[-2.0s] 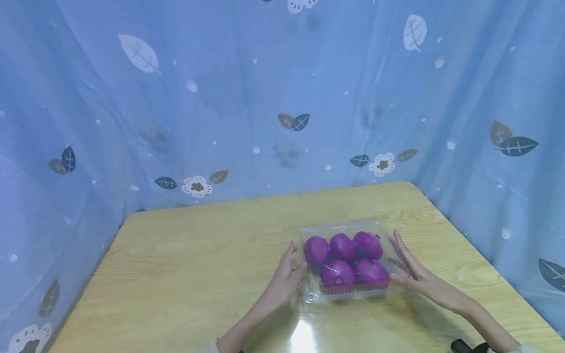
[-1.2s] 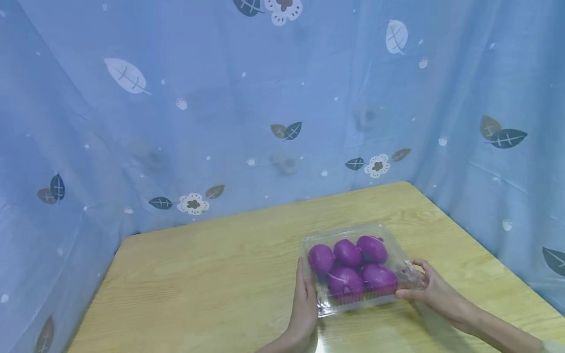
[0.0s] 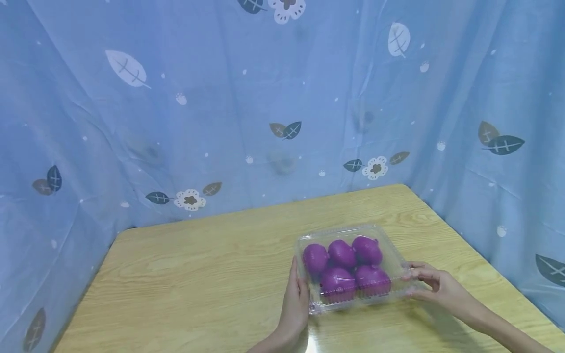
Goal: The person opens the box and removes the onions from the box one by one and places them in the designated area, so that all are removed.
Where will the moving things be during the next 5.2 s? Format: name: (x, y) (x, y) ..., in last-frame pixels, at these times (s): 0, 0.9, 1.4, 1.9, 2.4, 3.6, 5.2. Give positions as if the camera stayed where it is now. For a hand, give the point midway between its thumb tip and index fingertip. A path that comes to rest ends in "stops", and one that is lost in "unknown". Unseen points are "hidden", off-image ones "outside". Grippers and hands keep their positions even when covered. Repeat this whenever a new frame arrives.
left hand: (299, 269) (300, 270) (307, 275) (308, 286) (312, 291) (312, 297) (316, 304)
right hand: (408, 290) (405, 277) (404, 276) (403, 276) (406, 278) stops

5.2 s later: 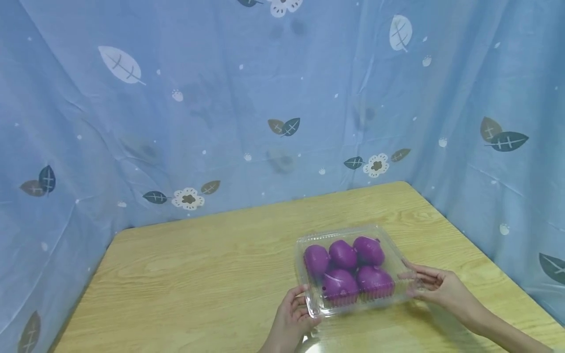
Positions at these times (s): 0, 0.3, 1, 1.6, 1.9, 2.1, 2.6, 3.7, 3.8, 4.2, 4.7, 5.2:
clear plastic clamshell box: (351, 271) (351, 271) (351, 269) (354, 267) (357, 261) (365, 258) (376, 255) (368, 256) stops
left hand: (316, 304) (318, 308) (312, 295) (307, 272) (302, 235) (308, 213) (309, 188) (307, 208) (308, 210) (306, 202) (321, 220) (337, 247)
right hand: (407, 279) (407, 278) (410, 273) (412, 299) (416, 301) (427, 303) (445, 305) (450, 308) stops

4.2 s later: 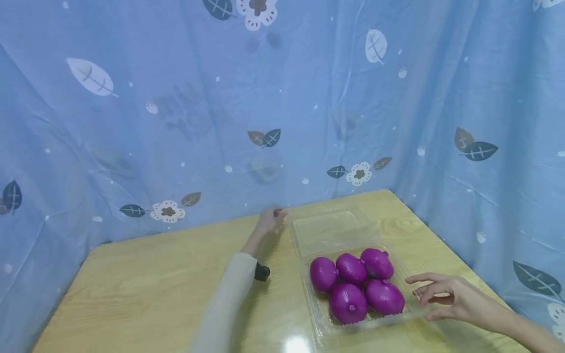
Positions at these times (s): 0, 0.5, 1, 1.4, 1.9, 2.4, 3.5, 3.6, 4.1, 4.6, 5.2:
purple onion: (323, 274) (323, 274) (323, 274) (323, 274) (323, 276) (324, 275) (313, 289) (309, 297) (291, 294) (272, 257) (264, 231)
left hand: (289, 211) (301, 229) (317, 257) (332, 263) (335, 276) (334, 280) (324, 295) (320, 304) (299, 301) (281, 261) (272, 231)

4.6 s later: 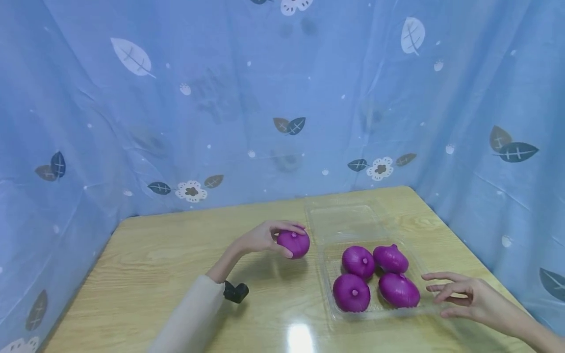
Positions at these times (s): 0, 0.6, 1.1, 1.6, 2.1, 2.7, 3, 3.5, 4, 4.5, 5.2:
purple onion: (293, 242) (284, 218) (281, 218) stops
left hand: (300, 248) (291, 219) (288, 217) (288, 214) (288, 214) (286, 214) (286, 214) (282, 214) (267, 214) (270, 223) (299, 255)

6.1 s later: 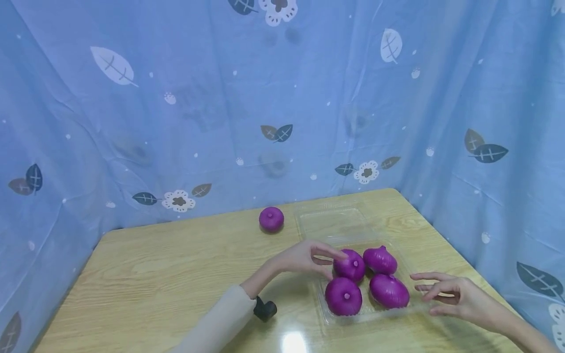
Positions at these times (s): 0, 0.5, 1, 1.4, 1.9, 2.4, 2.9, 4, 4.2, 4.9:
purple onion: (349, 266) (349, 266) (356, 271) (357, 270) (350, 259) (336, 263) (308, 277) (279, 257) (280, 254) (282, 250)
left hand: (342, 270) (352, 260) (360, 273) (361, 274) (359, 266) (346, 268) (318, 280) (287, 262) (288, 257) (289, 251)

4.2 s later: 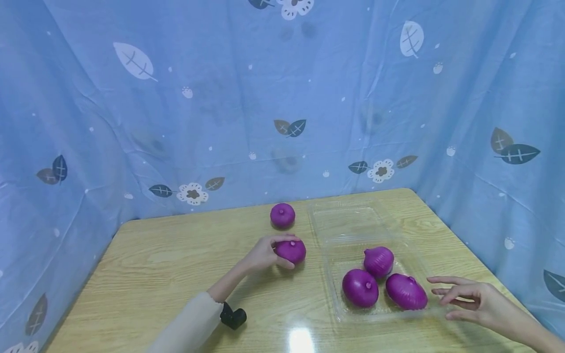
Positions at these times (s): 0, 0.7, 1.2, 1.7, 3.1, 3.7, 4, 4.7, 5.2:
purple onion: (360, 288) (360, 288) (360, 288) (360, 288) (360, 288) (360, 288) (366, 289) (368, 288) (348, 262)
left hand: (298, 254) (299, 249) (293, 246) (291, 249) (312, 245) (376, 275) (379, 281) (381, 299) (373, 260)

